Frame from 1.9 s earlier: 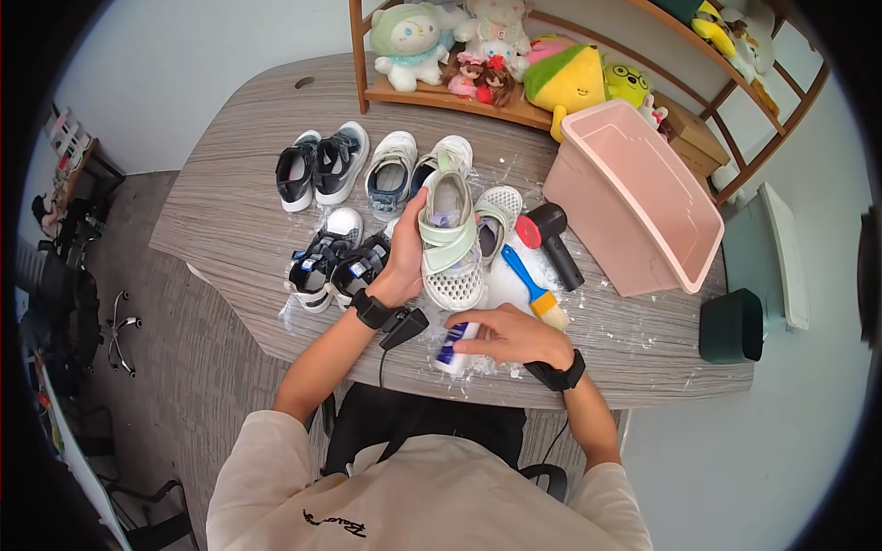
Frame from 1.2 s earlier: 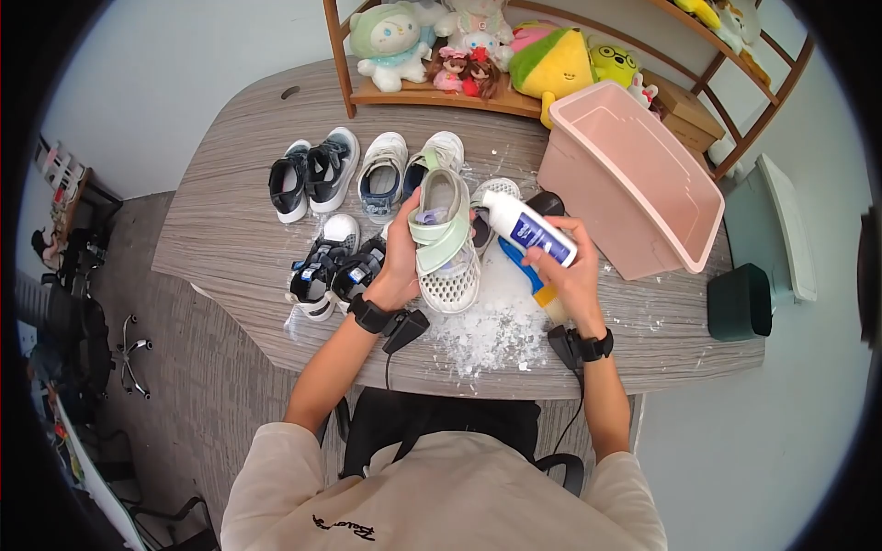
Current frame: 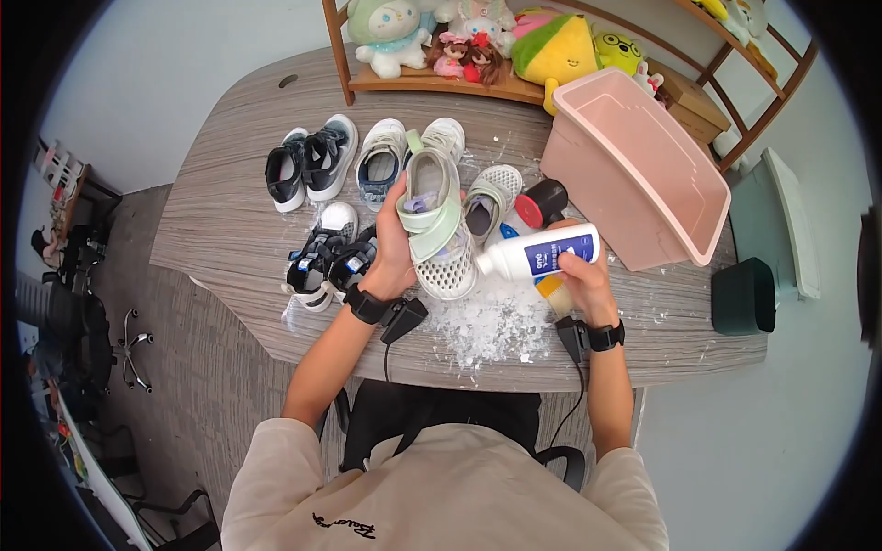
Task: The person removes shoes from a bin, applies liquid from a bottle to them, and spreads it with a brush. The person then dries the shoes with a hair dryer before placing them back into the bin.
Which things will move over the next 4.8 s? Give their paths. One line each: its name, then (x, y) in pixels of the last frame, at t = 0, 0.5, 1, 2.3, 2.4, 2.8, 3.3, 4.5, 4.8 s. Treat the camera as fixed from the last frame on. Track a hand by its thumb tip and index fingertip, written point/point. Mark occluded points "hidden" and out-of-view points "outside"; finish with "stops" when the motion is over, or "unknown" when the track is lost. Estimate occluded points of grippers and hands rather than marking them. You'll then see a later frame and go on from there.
white and mint green mesh shoe: (437, 225) (452, 219) (483, 209) (475, 198) (472, 195) (458, 183) (469, 194) (473, 191) (463, 196)
white bottle with blue label: (540, 253) (531, 292) (568, 250) (566, 217) (551, 226) (533, 246) (560, 220) (550, 269) (546, 271)
left hand: (404, 175)/(456, 181) (400, 180)/(443, 173) (383, 178)/(457, 180) (440, 194)/(463, 175) (435, 189)/(457, 174) (432, 183)/(444, 159) (434, 189)/(454, 166) (441, 187)/(447, 162) (467, 218)/(460, 167)
right hand: (559, 260)/(545, 236) (544, 276)/(499, 263) (588, 216)/(544, 209) (596, 219)/(570, 196) (575, 233)/(550, 206) (541, 270)/(528, 222) (577, 227)/(561, 198) (579, 248)/(519, 248) (567, 246)/(513, 229)

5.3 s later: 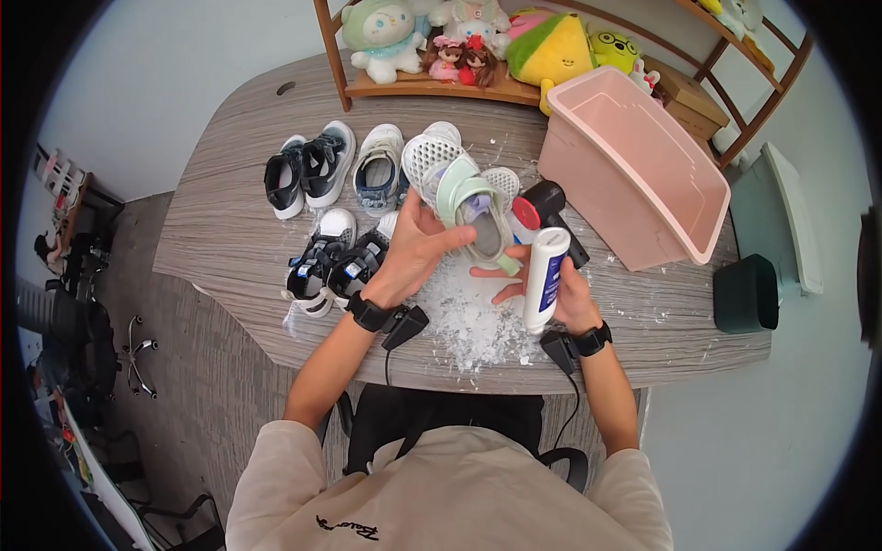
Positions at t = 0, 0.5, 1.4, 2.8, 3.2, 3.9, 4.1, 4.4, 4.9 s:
white and mint green mesh shoe: (458, 198) (488, 203) (481, 193) (474, 191) (482, 203) (445, 187) (439, 180) (452, 173) (483, 188)
white bottle with blue label: (544, 280) (587, 241) (577, 206) (565, 210) (589, 199) (557, 224) (548, 236) (549, 261) (563, 243)
left hand: (472, 232)/(450, 172) (420, 184)/(465, 184) (447, 201)/(458, 181) (442, 205)/(456, 177) (442, 218)/(464, 183) (469, 225)/(453, 182) (458, 211)/(443, 175) (453, 221)/(441, 166) (415, 198)/(453, 170)
right hand: (572, 259)/(499, 249) (620, 217)/(572, 196) (590, 214)/(577, 198) (577, 219)/(570, 193) (596, 211)/(595, 186) (578, 228)/(559, 203) (574, 233)/(549, 215) (564, 236)/(525, 226) (571, 220)/(541, 204)

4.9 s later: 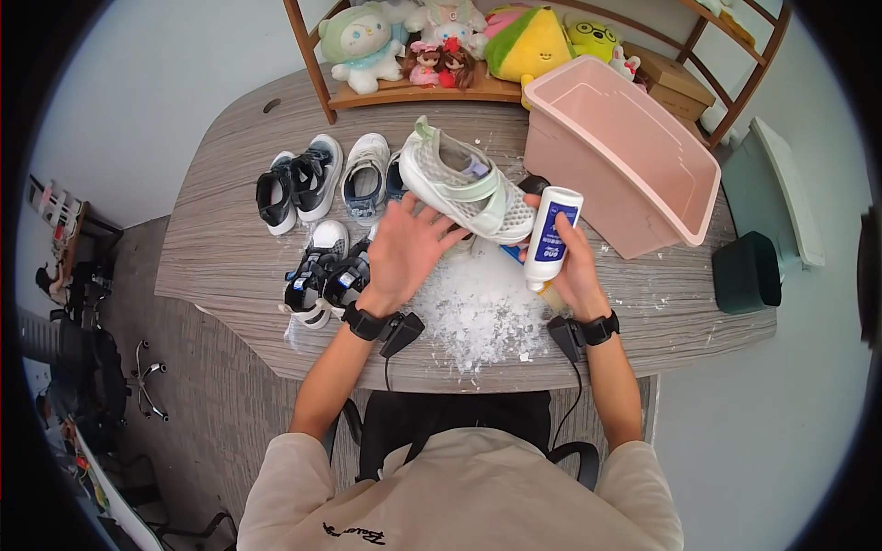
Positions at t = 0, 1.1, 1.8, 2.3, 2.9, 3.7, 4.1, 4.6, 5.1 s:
white and mint green mesh shoe: (466, 189) (465, 225) (447, 205) (451, 210) (457, 216) (450, 210) (439, 202) (441, 204) (446, 206)
white bottle with blue label: (551, 237) (583, 199) (515, 252) (556, 208) (565, 198) (551, 212) (508, 276) stops
left hand: (397, 204)/(435, 173) (435, 227)/(458, 194) (420, 206)/(430, 175) (416, 208)/(434, 175) (427, 219)/(445, 181) (422, 212)/(436, 177) (411, 205)/(421, 174) (414, 205)/(423, 173) (419, 208)/(426, 174)
right hand: (557, 213)/(527, 200) (611, 201)/(576, 194) (529, 266)/(510, 232) (562, 217)/(553, 189) (572, 213)/(569, 180) (563, 221)/(550, 193) (511, 278)/(494, 257) (492, 280)/(503, 233) (507, 262)/(509, 232)

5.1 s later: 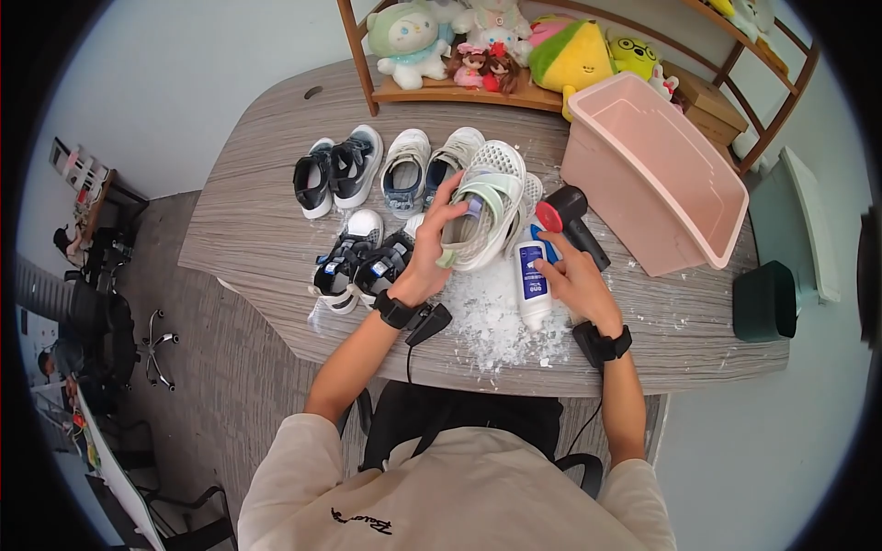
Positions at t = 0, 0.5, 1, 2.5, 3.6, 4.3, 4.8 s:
white and mint green mesh shoe: (485, 207) (482, 203) (332, 204) (313, 254) (542, 264) (541, 242) (533, 250)
white bottle with blue label: (532, 282) (530, 284) (530, 284) (530, 284) (530, 284) (567, 297) (572, 294)
left hand: (460, 205)/(468, 174) (458, 200)/(470, 168) (301, 198)/(313, 169) (293, 255)/(298, 242) (514, 241)/(531, 226) (512, 229)/(521, 219) (501, 249)/(518, 228)
right hand: (537, 267)/(542, 239) (536, 269)/(543, 242) (534, 272)/(544, 246) (533, 272)/(543, 247) (538, 271)/(552, 249) (554, 303)/(573, 262) (557, 296)/(578, 259)

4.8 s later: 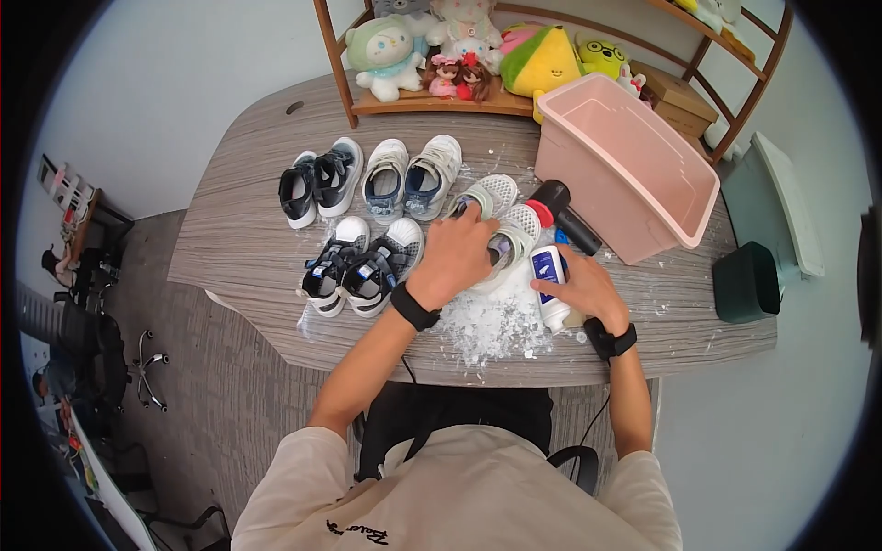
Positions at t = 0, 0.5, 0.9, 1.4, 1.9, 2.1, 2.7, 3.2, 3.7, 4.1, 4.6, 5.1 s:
white and mint green mesh shoe: (509, 244) (499, 242) (499, 242) (487, 227) (445, 174) (440, 170) (426, 159) stops
white and mint green mesh shoe: (484, 201) (464, 208) (453, 227) (447, 223) (406, 194) (401, 186) (388, 162) stops
blue-handled brush: (562, 248) (562, 248) (562, 248) (562, 248) (562, 248) (562, 248) (562, 248) (562, 248) (562, 248) (562, 248) (573, 275) (575, 235)
white sneaker with navy heel: (384, 179) (384, 179) (385, 165) (381, 153) (356, 126) (378, 132) (447, 227) (448, 199) stops
white sneaker with navy heel: (431, 176) (431, 176) (434, 169) (427, 156) (412, 122) (435, 131) (494, 232) (492, 224) (492, 224) (492, 224) (475, 216) (484, 223)
left hand: (479, 245)/(493, 225) (471, 238)/(471, 224) (426, 209)/(419, 181) (428, 175)/(411, 156) (411, 150)/(386, 130) (433, 159)/(409, 135) (487, 284)/(479, 259) (480, 259)/(471, 239) (496, 265)/(487, 248) (491, 261)/(474, 249) (476, 255)/(458, 244) (492, 252)/(477, 237)
right hand: (535, 288)/(554, 253) (534, 286)/(555, 251) (513, 282)/(522, 235) (481, 271)/(475, 227) (442, 205)/(438, 172) (433, 192)/(433, 168) (556, 222)/(557, 203) (541, 234)/(541, 225) (533, 252)/(553, 238) (528, 270)/(549, 253) (559, 268)/(579, 264) (568, 223)/(574, 233)

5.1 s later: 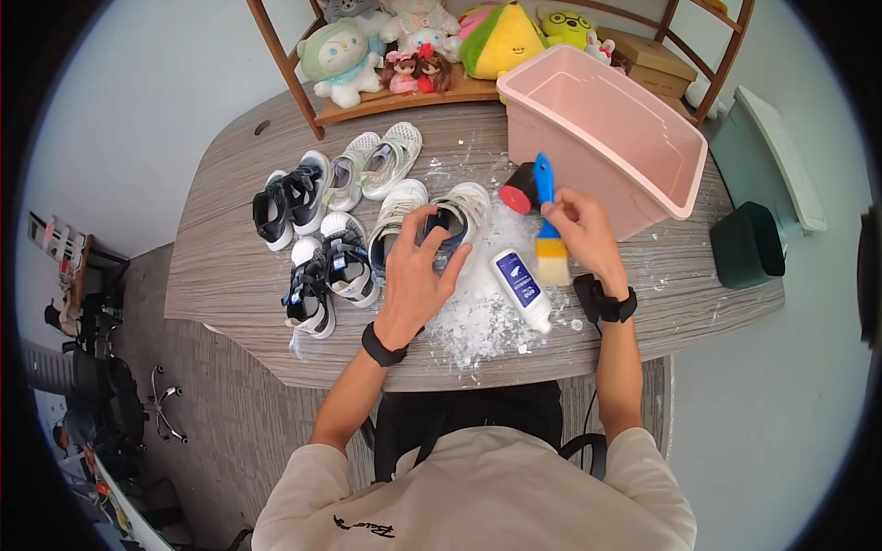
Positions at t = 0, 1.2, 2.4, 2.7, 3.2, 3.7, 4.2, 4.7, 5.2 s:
blue-handled brush: (549, 223) (540, 196) (542, 191) (534, 216) (559, 220) (531, 228) (517, 211) (527, 208) (542, 197)
white sneaker with navy heel: (455, 220) (453, 210) (443, 207) (445, 205) (444, 207) (459, 214) (485, 219) (492, 216) (487, 223)
left hand: (466, 250)/(448, 237) (437, 227)/(429, 224) (432, 228)/(419, 240) (427, 227)/(423, 227) (429, 227)/(421, 225) (468, 256)/(451, 235) (464, 286)/(474, 241) (471, 308)/(483, 253) (460, 253)/(441, 195)
right hand: (545, 209)/(554, 218) (569, 188)/(558, 179) (552, 194)/(534, 192) (532, 207)/(510, 211) (570, 181)/(547, 203) (523, 198)/(503, 183) (501, 274)/(500, 177) (504, 278)/(497, 178) (543, 213)/(501, 186)

